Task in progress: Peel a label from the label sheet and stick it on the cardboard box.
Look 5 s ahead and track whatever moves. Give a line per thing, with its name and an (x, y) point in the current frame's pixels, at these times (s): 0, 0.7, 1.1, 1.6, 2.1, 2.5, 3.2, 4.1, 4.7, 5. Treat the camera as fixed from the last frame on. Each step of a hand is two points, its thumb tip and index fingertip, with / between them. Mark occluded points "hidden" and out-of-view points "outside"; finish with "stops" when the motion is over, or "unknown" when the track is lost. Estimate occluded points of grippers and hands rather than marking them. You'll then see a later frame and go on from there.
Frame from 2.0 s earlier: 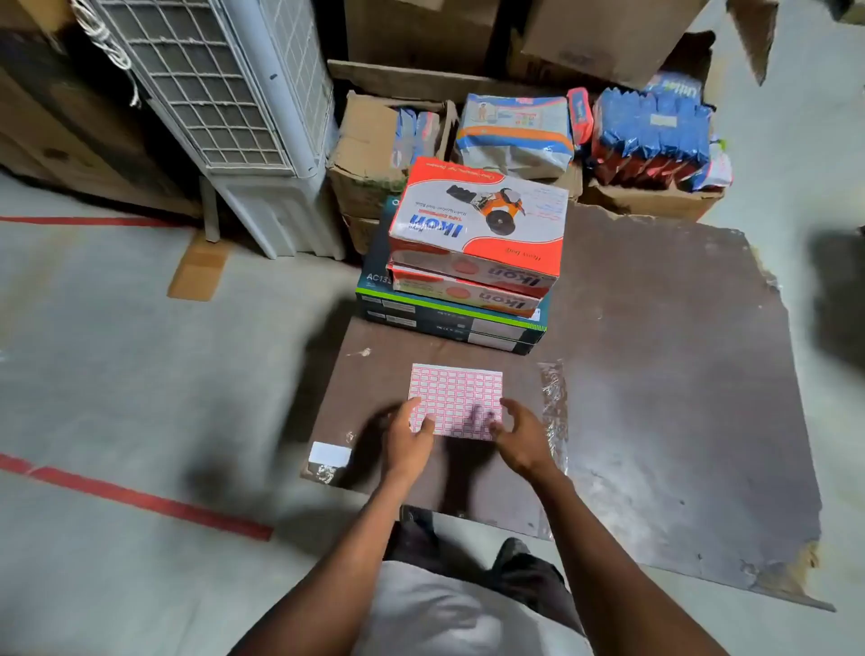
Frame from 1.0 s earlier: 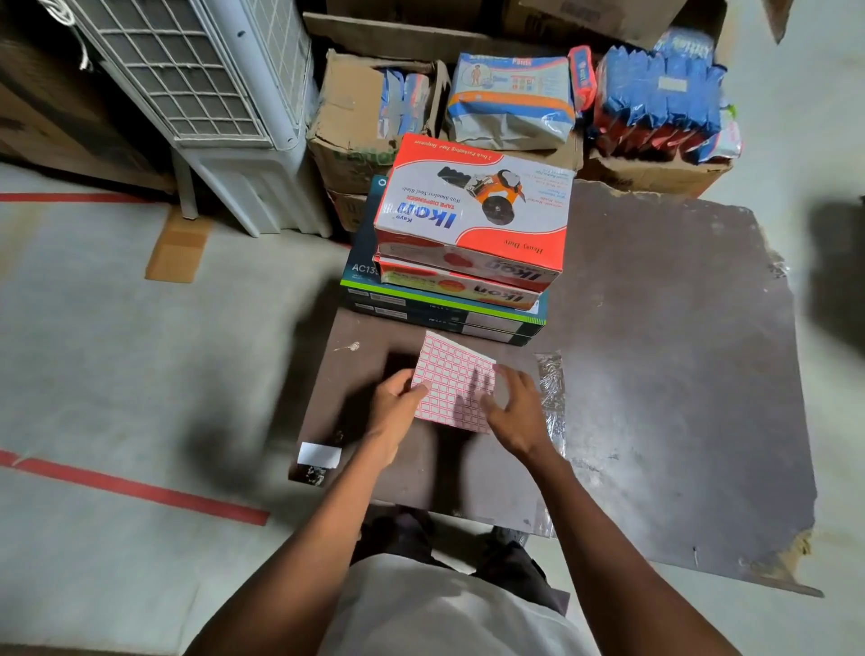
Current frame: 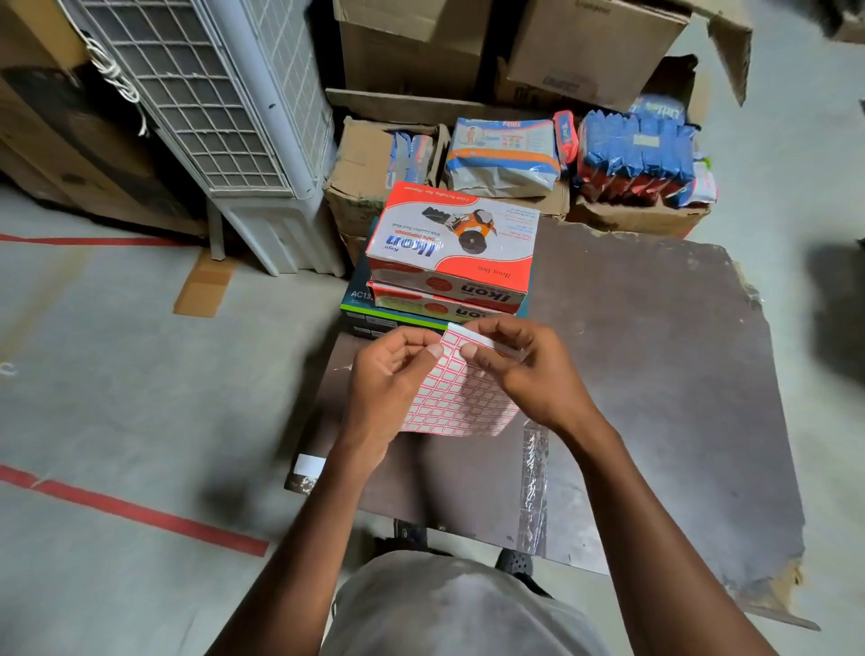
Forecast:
red and white label sheet: (457, 388) (465, 386) (461, 386) (459, 383) (455, 387) (471, 386) (473, 375) (472, 380) (464, 390) (467, 402)
small white label: hidden (464, 324) (465, 324) (468, 322) (470, 321) (475, 317) (475, 322) (463, 308) (483, 332) (486, 334)
left hand: (435, 350)/(439, 345) (450, 339)/(455, 329) (456, 335)/(465, 324) (458, 329)/(470, 320) (461, 330)/(466, 331) (436, 329)/(448, 324) (435, 327)/(441, 321) (445, 325)/(454, 319) (421, 353)/(428, 351) (421, 366)/(429, 362)
right hand: (465, 346)/(462, 331) (474, 333)/(470, 328) (475, 330)/(472, 320) (477, 323)/(471, 318) (482, 321)/(474, 321) (490, 315)/(481, 321) (489, 317)/(484, 323) (462, 314)/(473, 320) (495, 326)/(493, 332) (501, 329)/(496, 334)

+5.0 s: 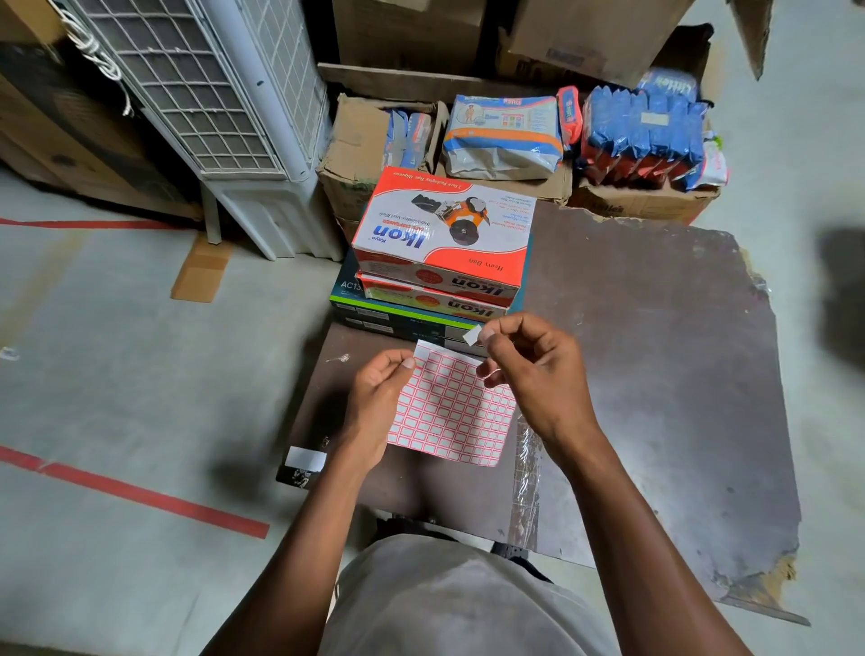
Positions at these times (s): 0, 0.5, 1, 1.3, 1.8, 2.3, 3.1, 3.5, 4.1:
red and white label sheet: (453, 404) (437, 432) (433, 436) (430, 437) (435, 460) stops
small white label: (472, 335) (488, 353) (492, 375) (486, 378) (500, 366) (507, 347) (512, 284) (585, 211) (624, 298)
orange and white Ikon cardboard box: (443, 231) (443, 231) (443, 231) (443, 231) (443, 231) (446, 235) (448, 264) (501, 337) (529, 363)
left hand: (409, 363)/(417, 359) (406, 400)/(409, 398) (393, 413)/(392, 405) (388, 414)/(379, 401) (381, 255)/(365, 267) (416, 241)/(375, 256) (411, 256)/(358, 212) (451, 336)/(424, 245) (513, 387)/(488, 266)
right hand: (488, 330)/(482, 336) (502, 350)/(496, 353) (507, 373)/(500, 377) (502, 376)/(493, 381) (514, 362)/(507, 370) (522, 342)/(515, 350) (520, 289)/(509, 301) (596, 210)/(582, 218) (637, 300)/(620, 295)

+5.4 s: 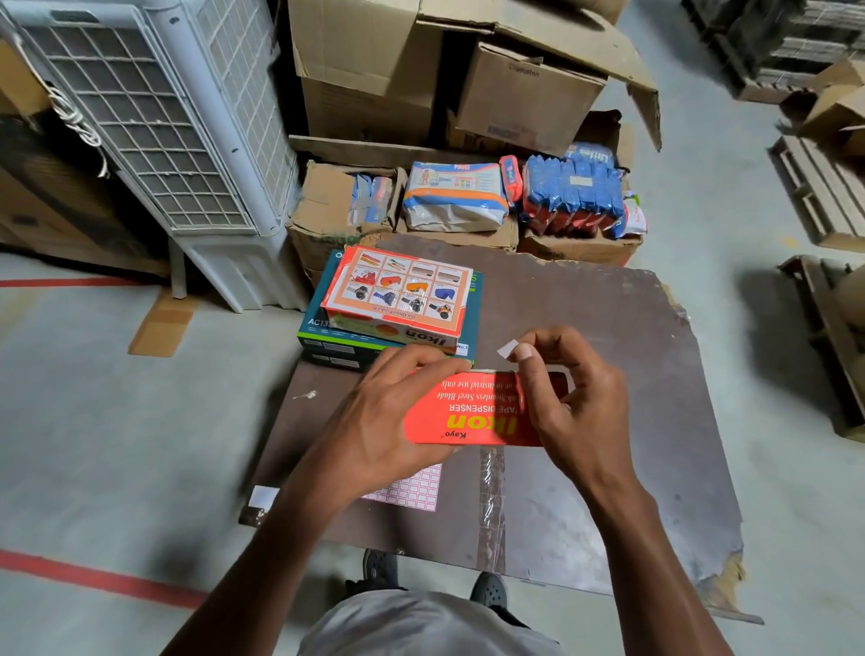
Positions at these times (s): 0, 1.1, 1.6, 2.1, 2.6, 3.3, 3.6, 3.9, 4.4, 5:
small white label: (508, 349) (482, 354) (478, 363) (470, 366) (468, 365) (452, 348) (447, 343) (449, 341) (449, 346) (470, 349)
orange and white Ikon cardboard box: (476, 407) (470, 397) (473, 399) (477, 401) (475, 403) (471, 381) (470, 378) (473, 375) (464, 381) (459, 390)
left hand: (460, 445)/(462, 360) (461, 427)/(471, 335) (462, 433)/(472, 346) (475, 437)/(472, 354) (474, 440)/(467, 344) (454, 424)/(442, 337) (453, 428)/(433, 331) (455, 417)/(431, 339) (447, 423)/(436, 348) (455, 426)/(426, 334)
right hand: (528, 344)/(519, 349) (497, 356)/(495, 352) (495, 370)/(493, 368) (481, 360)/(484, 361) (477, 366)/(485, 362) (483, 460)/(508, 307) (484, 431)/(511, 324) (477, 419)/(508, 349) (476, 417)/(483, 340) (465, 440)/(473, 331)

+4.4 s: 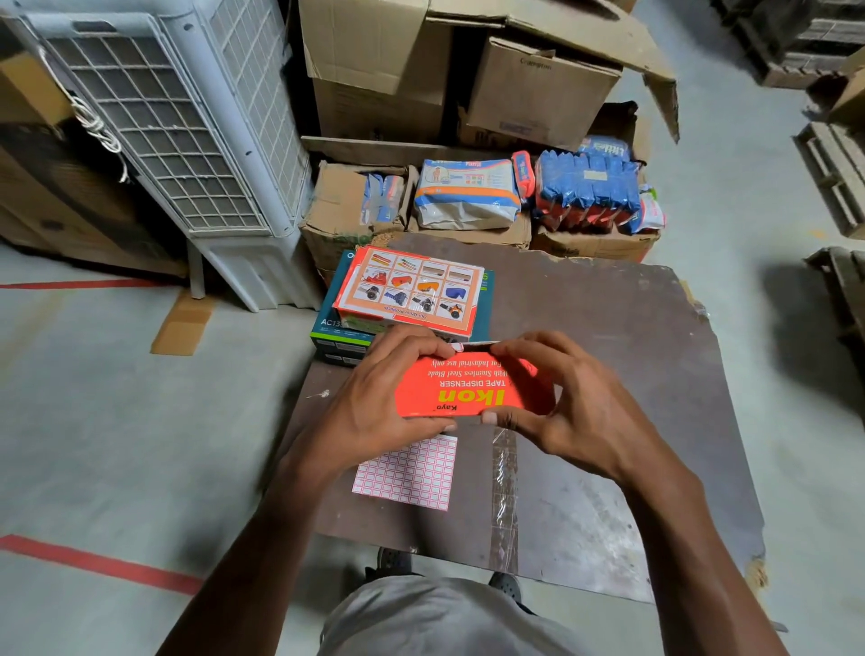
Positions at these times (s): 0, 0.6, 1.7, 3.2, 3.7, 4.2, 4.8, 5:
small white label: (458, 348) (479, 351) (461, 341) (490, 329) stops
orange and white Ikon cardboard box: (473, 383) (468, 392) (462, 376) (471, 364) (471, 370) stops
left hand: (456, 424)/(446, 350) (465, 428)/(435, 336) (464, 416)/(445, 333) (447, 375)/(414, 294) (454, 380)/(420, 299) stops
right hand: (485, 420)/(492, 342) (475, 442)/(482, 332) (465, 422)/(473, 343) (528, 335)/(492, 345) (528, 338)/(498, 321) (527, 345)/(497, 334) (536, 343)/(505, 331) (530, 348)/(501, 338)

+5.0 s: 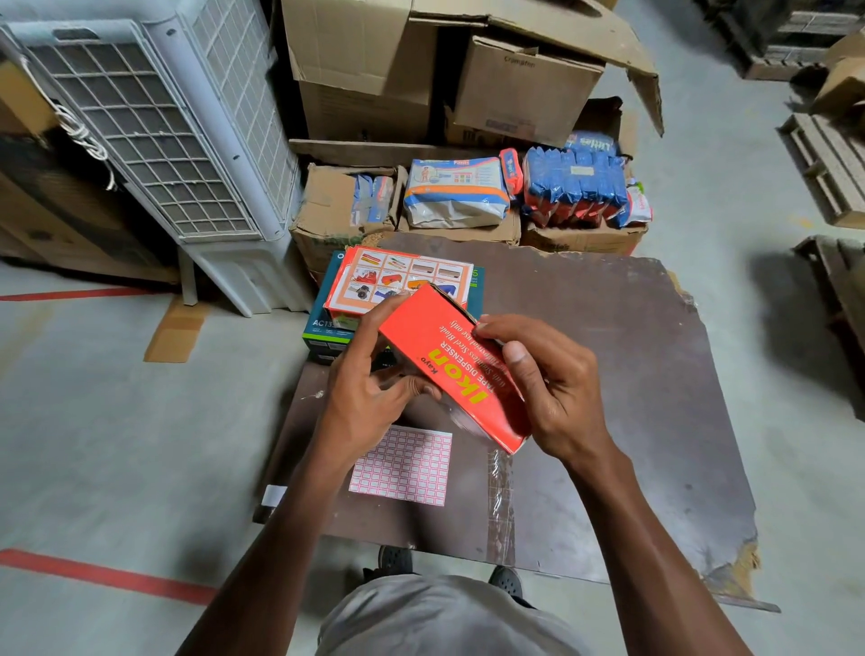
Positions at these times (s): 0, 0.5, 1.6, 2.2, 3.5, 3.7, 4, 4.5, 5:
small white label: (477, 326) (474, 327) (468, 346) hidden hidden hidden hidden hidden hidden
orange and white Ikon cardboard box: (456, 365) (453, 364) (455, 380) (453, 339) (416, 397) (411, 411) (404, 413) (403, 408) (390, 402)
left hand: (440, 372)/(403, 296) (438, 371)/(394, 290) (430, 387)/(374, 308) (431, 388)/(383, 321) (400, 383)/(354, 322) (383, 395)/(354, 345) (380, 401)/(344, 344) (392, 438)/(371, 358) (387, 428)/(372, 362)
right hand: (514, 337)/(486, 329) (496, 341)/(493, 310) (498, 349)/(477, 389) (480, 345)/(523, 321) (459, 368)/(451, 353) (446, 378)/(443, 350) (437, 396)/(433, 359) (418, 419)/(420, 379) (406, 415)/(405, 369)

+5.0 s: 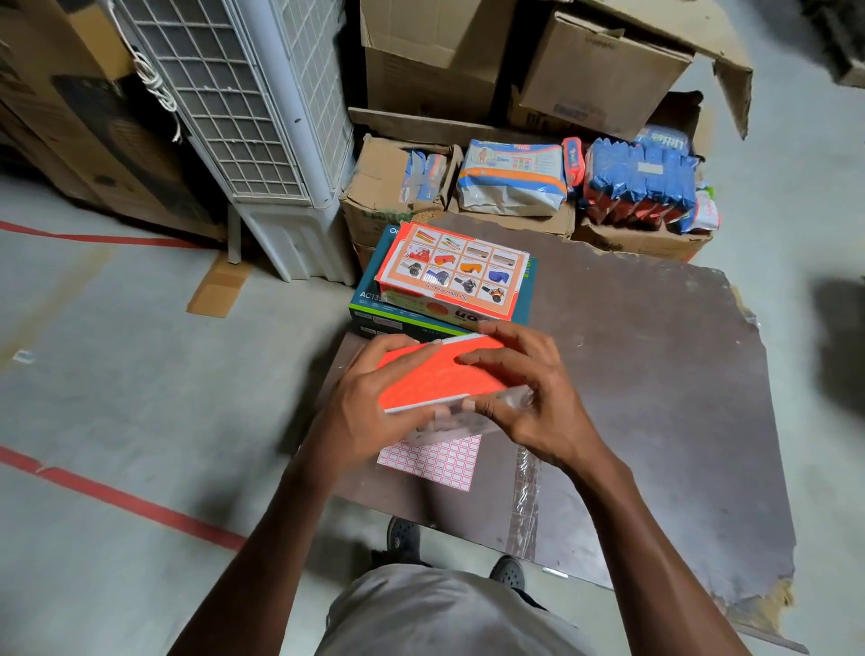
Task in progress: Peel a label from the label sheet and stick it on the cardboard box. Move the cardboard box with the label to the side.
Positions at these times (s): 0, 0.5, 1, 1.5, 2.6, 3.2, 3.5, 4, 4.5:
red and white label sheet: (431, 456) (431, 456) (410, 425) (411, 420) (448, 444) (472, 427) (478, 408) (495, 381) (495, 361)
orange and white Ikon cardboard box: (446, 383) (335, 358) (341, 355) (366, 344) (467, 267) (463, 256) stops
left hand: (439, 408)/(431, 340) (324, 380)/(294, 336) (333, 380)/(305, 346) (364, 373)/(335, 339) (389, 266)/(406, 284) (395, 251)/(405, 281) (385, 248)/(400, 283) (463, 347)/(465, 342) (449, 340)/(452, 333)
right hand: (463, 398)/(465, 352) (485, 425)/(480, 425) (434, 432)/(437, 411) (437, 434)/(442, 411) (468, 463)/(475, 467) (495, 442)/(497, 443) (499, 421)/(499, 418) (505, 395)/(501, 383) (510, 325)/(512, 297)

